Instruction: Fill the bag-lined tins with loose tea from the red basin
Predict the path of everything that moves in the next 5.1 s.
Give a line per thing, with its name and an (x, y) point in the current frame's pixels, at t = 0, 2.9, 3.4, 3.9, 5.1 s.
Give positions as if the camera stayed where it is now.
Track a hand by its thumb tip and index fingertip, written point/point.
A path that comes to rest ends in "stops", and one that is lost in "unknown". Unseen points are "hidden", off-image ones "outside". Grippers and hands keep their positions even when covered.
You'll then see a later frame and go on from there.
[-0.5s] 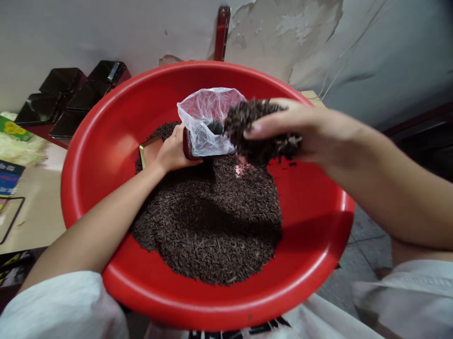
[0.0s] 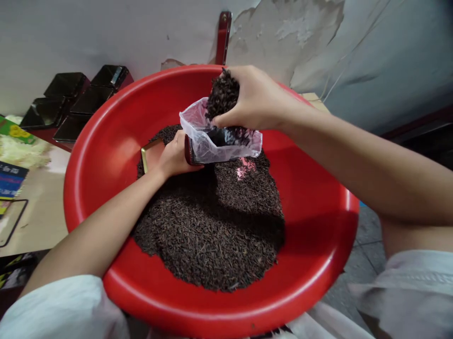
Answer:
dark red rectangular tin: (207, 151) (216, 167) (218, 162) (225, 164) (214, 164)
clear plastic liner bag: (216, 135) (209, 155) (215, 146) (206, 146) (207, 153)
left hand: (201, 166)/(192, 134) (192, 185)/(192, 180) (213, 184)/(199, 174) (238, 167)/(229, 152) (215, 231)/(217, 213)
right hand: (214, 121)/(223, 104) (229, 175)/(223, 132) (232, 171)/(226, 138) (229, 172)/(226, 139) (227, 171)/(223, 139)

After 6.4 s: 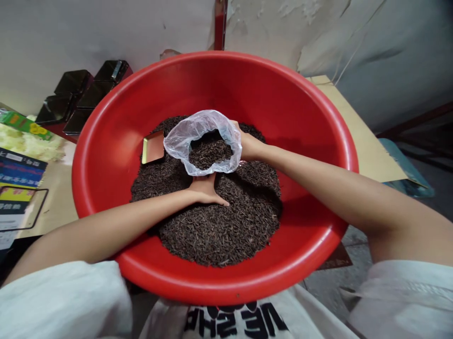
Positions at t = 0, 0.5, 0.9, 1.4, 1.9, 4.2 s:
clear plastic liner bag: (204, 141) (203, 140) (214, 136) (204, 135) (206, 134) (214, 142)
left hand: (226, 206)/(216, 170) (220, 206)/(222, 192) (217, 167)/(218, 149) (216, 146)/(216, 132) (201, 160)/(198, 165) (229, 144)/(229, 122)

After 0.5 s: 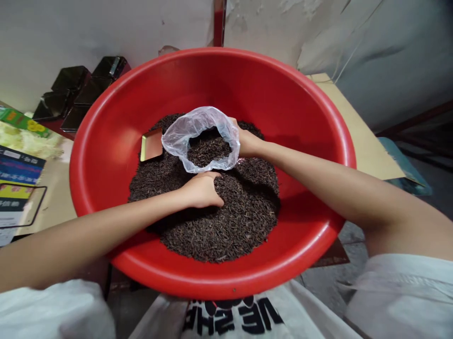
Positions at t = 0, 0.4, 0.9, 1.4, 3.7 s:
clear plastic liner bag: (202, 138) (213, 135) (203, 133) (205, 132) (213, 140)
left hand: (218, 204)/(221, 190) (215, 164)/(217, 147) (215, 144)/(215, 130) (200, 157)/(196, 163) (227, 142)/(227, 120)

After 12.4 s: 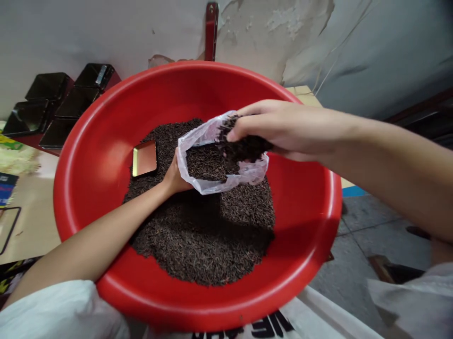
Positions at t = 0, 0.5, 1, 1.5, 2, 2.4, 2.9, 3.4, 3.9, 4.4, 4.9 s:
dark red rectangular tin: hidden hidden hidden (211, 159) (210, 172) (210, 178) (210, 179) (210, 179) (210, 179) (210, 179) (220, 180)
clear plastic liner bag: hidden hidden hidden (210, 112) (211, 137) (210, 156) (213, 161) (218, 166) (214, 166) (214, 179) (225, 182)
right hand: (217, 143)/(221, 151) (203, 153)/(212, 153) (219, 127)/(225, 131) (219, 158)/(215, 121) (214, 155)/(212, 136) (216, 173)/(213, 173) (218, 161)/(224, 164) (221, 167)/(224, 167) (210, 175)/(221, 177) (214, 158)/(221, 158) (213, 160)/(220, 150)

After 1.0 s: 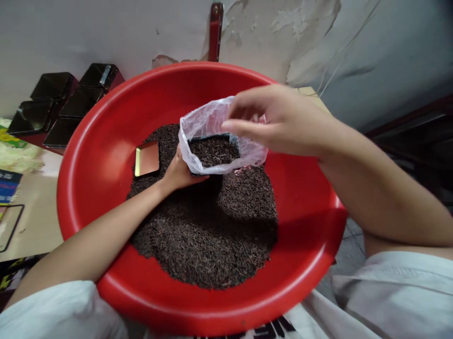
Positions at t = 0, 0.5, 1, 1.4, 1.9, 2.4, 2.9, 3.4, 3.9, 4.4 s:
dark red rectangular tin: hidden (215, 159) (213, 173) (214, 179) (214, 180) (214, 180) (214, 180) (214, 180) (224, 181) (212, 160)
clear plastic liner bag: hidden (214, 112) (215, 137) (214, 156) (217, 162) (221, 167) (217, 167) (217, 180) (228, 183) (210, 146)
right hand: (225, 128)/(231, 131) (224, 159)/(219, 122) (218, 156)/(216, 136) (220, 174)/(216, 174) (222, 162)/(228, 165) (226, 168)/(229, 169) (214, 176)/(225, 178) (219, 159)/(226, 159) (217, 161)/(224, 151) (208, 184)/(198, 144)

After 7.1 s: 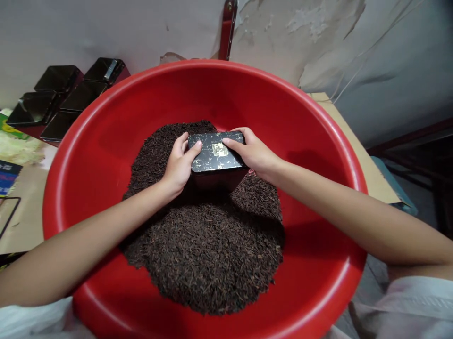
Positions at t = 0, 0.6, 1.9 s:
dark red rectangular tin: (218, 175) (220, 182) (220, 185)
black and gold tin lid: (217, 152) (221, 161) (223, 171)
left hand: (202, 141)/(192, 132) (202, 130)/(209, 146) (211, 192)/(218, 145)
right hand: (222, 139)/(228, 134) (228, 133)/(231, 142) (230, 196)/(214, 142)

